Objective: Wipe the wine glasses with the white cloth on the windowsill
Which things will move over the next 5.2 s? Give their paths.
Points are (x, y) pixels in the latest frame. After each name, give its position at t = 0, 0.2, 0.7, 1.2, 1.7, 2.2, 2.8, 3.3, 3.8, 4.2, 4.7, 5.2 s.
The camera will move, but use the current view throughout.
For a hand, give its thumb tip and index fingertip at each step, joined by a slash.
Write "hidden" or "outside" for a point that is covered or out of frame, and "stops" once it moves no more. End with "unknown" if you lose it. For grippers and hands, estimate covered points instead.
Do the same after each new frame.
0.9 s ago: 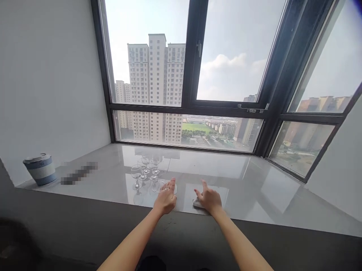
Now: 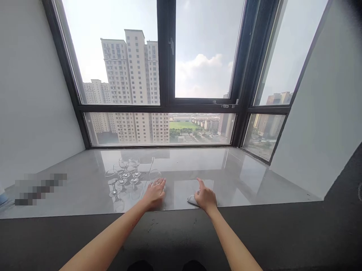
white cloth: (193, 199) (193, 200) (193, 200) (194, 199) (194, 200) (194, 201) (195, 200) (194, 200) (194, 200) (194, 199) (195, 200) (151, 173)
clear wine glass: (157, 179) (167, 173) (182, 164) (186, 160) (188, 166) stops
clear wine glass: (113, 184) (113, 184) (113, 184) (113, 184) (113, 184) (113, 184) (111, 187) (122, 186) (150, 188) stops
left hand: (162, 193)/(166, 180) (172, 186)/(175, 175) (188, 173)/(188, 165) (191, 170)/(190, 164) (171, 185)/(171, 190) (101, 199)/(101, 209) (114, 189)/(110, 189) (125, 190)/(122, 194) (152, 191)/(151, 194) stops
right hand: (200, 193)/(198, 179) (200, 192)/(200, 178) (201, 192)/(201, 178) (201, 192)/(201, 179) (202, 192)/(201, 181) (200, 191)/(200, 184) (200, 191)/(200, 184) (200, 191)/(200, 184) (201, 191)/(200, 184) (199, 190)/(200, 185) (199, 201)/(196, 186) (156, 176)/(154, 162)

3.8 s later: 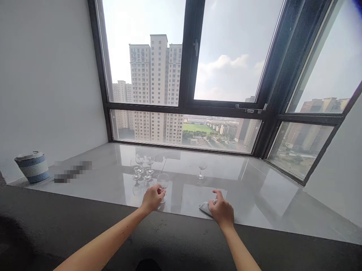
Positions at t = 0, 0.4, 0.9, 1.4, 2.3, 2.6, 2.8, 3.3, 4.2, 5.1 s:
white cloth: (206, 208) (206, 207) (208, 208) (165, 172) (156, 178) (156, 176) (154, 177) (157, 178) (156, 178) hidden
right hand: (215, 200)/(214, 192) (213, 199)/(214, 193) (212, 210)/(210, 194) (170, 177)/(169, 162) (154, 175)/(156, 165) (155, 174)/(155, 160) (157, 174)/(155, 161) (155, 173)/(158, 163) (149, 175)/(155, 162) (149, 174)/(156, 163)

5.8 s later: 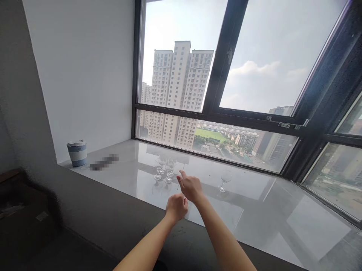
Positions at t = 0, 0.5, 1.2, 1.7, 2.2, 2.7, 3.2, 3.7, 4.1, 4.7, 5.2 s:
white cloth: (182, 181) (181, 182) (183, 194) (202, 230) (238, 246) (239, 258) (238, 225) (240, 222) stops
clear wine glass: (185, 191) (184, 190) (173, 182) (171, 181) (177, 182) (177, 181) (178, 182) (193, 185) (222, 186) (228, 189) (230, 189)
left hand: (184, 200)/(184, 199) (184, 198)/(185, 198) (178, 185)/(179, 191) (180, 187)/(180, 191) (182, 188)/(181, 194) (182, 188)/(181, 193) (183, 189)/(182, 193) (194, 192)/(191, 195) (223, 193)/(219, 195) (230, 195)/(225, 189) (187, 181)/(182, 189)
right hand: (179, 176)/(181, 171) (188, 172)/(183, 170) (191, 182)/(191, 178) (200, 218)/(199, 203) (231, 240)/(231, 221) (234, 243)/(233, 229) (240, 217)/(242, 209) (243, 217)/(246, 211) (244, 216)/(246, 212) stops

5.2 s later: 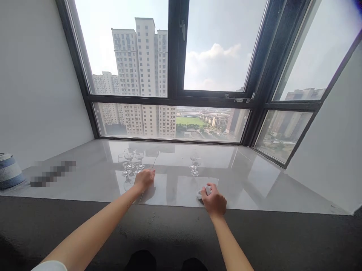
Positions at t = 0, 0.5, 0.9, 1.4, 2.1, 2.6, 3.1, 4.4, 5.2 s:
clear wine glass: (137, 166) (137, 166) (137, 163) (155, 179) (159, 183) stops
left hand: (154, 170)/(151, 179) (139, 174)/(139, 175) (141, 169)/(138, 169) (158, 186)/(155, 187) (160, 190)/(160, 187) stops

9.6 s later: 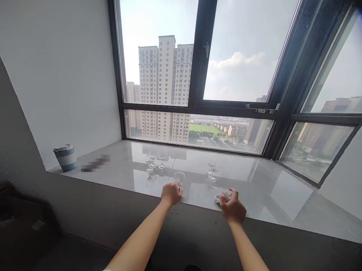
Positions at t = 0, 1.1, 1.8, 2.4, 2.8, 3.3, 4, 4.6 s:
white cloth: (222, 198) (223, 193) (172, 175) (183, 168) (178, 181) (176, 183) (233, 192) (235, 193)
clear wine glass: (179, 182) (179, 183) (177, 184) (178, 181) (164, 174) (164, 174) (173, 176) (215, 181)
left hand: (179, 189)/(179, 186) (179, 189)/(178, 187) (177, 190)/(178, 192) (177, 188)/(178, 187) (172, 177)/(175, 183) (171, 175)/(173, 184) (179, 182)/(177, 185) (219, 187)/(215, 188)
right hand: (224, 193)/(230, 189) (227, 188)/(232, 183) (171, 170)/(171, 162) (193, 161)/(187, 160) (187, 175)/(186, 174) (187, 174)/(185, 174) (238, 189)/(241, 186) (243, 192)/(242, 185)

